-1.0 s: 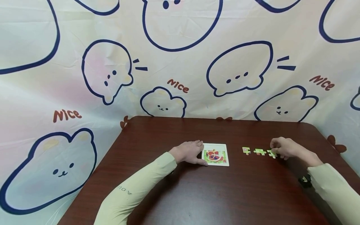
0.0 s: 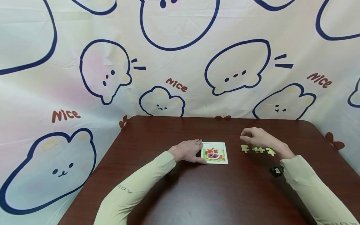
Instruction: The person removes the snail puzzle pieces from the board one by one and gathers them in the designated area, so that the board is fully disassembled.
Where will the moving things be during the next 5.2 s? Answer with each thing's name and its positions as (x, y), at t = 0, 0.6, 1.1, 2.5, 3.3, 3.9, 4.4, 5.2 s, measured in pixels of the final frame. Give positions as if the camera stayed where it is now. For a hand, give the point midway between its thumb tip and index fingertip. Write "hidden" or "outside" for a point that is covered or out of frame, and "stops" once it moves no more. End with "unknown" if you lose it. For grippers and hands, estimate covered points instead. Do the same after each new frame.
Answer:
right hand: (238, 139) (222, 143) (211, 146) (205, 153) stops

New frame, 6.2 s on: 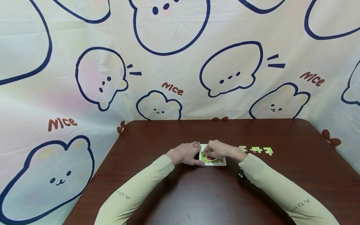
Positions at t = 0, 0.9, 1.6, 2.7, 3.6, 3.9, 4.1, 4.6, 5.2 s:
green-edged puzzle piece with red patch: (206, 153) (211, 150) (225, 147) (242, 155) (244, 156) (244, 157) stops
right hand: (205, 156) (206, 151) (224, 148) (240, 154) (242, 156) (242, 156) (243, 157) (238, 152) (225, 148)

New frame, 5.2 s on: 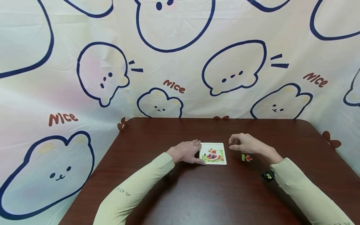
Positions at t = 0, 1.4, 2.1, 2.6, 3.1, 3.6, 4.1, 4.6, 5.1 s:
right hand: (226, 147) (210, 150) (208, 153) (208, 153) (208, 152) (209, 151) (208, 150) (209, 149) (211, 148)

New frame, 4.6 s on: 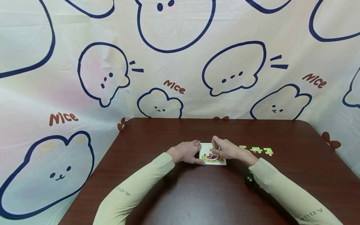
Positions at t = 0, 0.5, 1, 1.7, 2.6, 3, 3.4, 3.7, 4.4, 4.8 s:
red, purple and white puzzle piece: (214, 150) (215, 149) (223, 149) (240, 149) (255, 156) (257, 159) (260, 161) stops
right hand: (209, 149) (211, 148) (220, 146) (236, 145) (249, 151) (251, 154) (254, 158) (255, 158) (240, 149) (228, 149)

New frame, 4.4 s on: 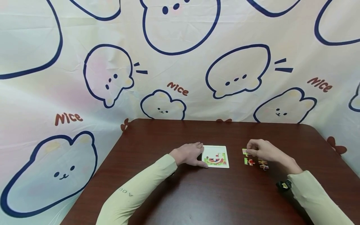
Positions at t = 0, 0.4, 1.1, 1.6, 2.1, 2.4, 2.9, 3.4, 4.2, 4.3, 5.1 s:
right hand: (244, 152) (231, 152) (220, 155) (220, 156) (220, 156) (220, 155) (220, 155) (220, 155) (220, 155) (219, 156) (218, 158)

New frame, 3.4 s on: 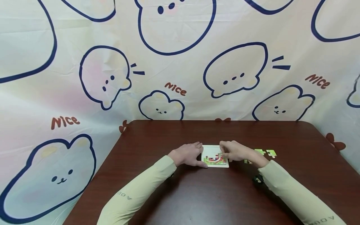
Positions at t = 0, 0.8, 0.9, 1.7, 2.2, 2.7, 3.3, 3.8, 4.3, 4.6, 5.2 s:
white and green puzzle piece: (222, 156) (221, 155) (221, 155) (221, 155) (221, 155) (234, 148) (257, 150) (269, 155) (275, 161) (276, 163) (277, 163)
right hand: (219, 154) (219, 155) (218, 155) (217, 158) (217, 157) (231, 150) (253, 151) (263, 155) (270, 160) stops

